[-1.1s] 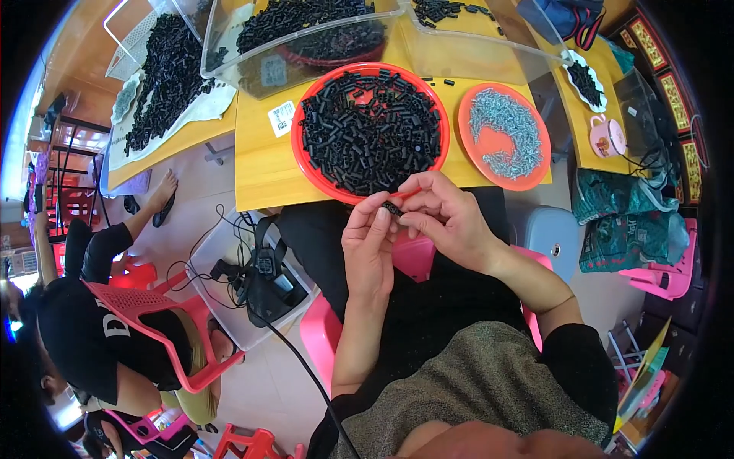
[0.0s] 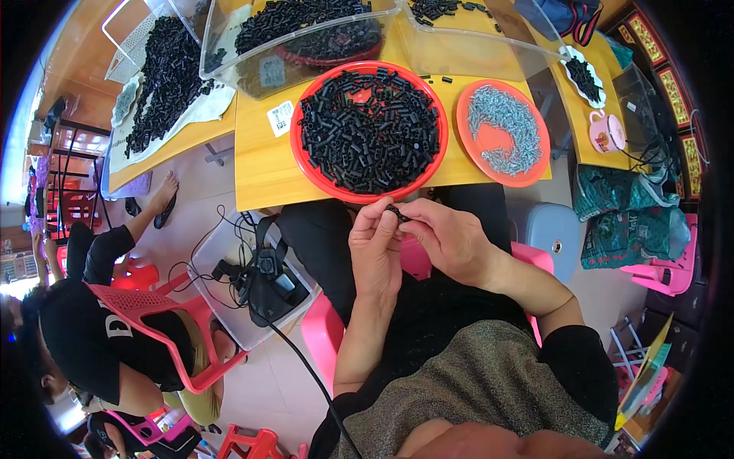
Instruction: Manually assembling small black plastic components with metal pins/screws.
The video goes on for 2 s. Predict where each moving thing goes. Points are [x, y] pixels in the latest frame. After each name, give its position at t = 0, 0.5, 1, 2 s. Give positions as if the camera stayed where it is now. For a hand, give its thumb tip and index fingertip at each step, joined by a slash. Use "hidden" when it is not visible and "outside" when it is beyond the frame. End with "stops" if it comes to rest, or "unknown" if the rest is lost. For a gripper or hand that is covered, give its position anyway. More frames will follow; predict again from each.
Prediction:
small black plastic component: [397, 213] [415, 222] [435, 160] [467, 27]
left hand: [386, 215]/[383, 200] [407, 212]/[409, 202] [426, 228]/[437, 228] [409, 217]/[409, 189]
right hand: [408, 234]/[405, 209] [427, 236]/[411, 203] [440, 243]/[448, 211] [462, 51]/[476, 47]

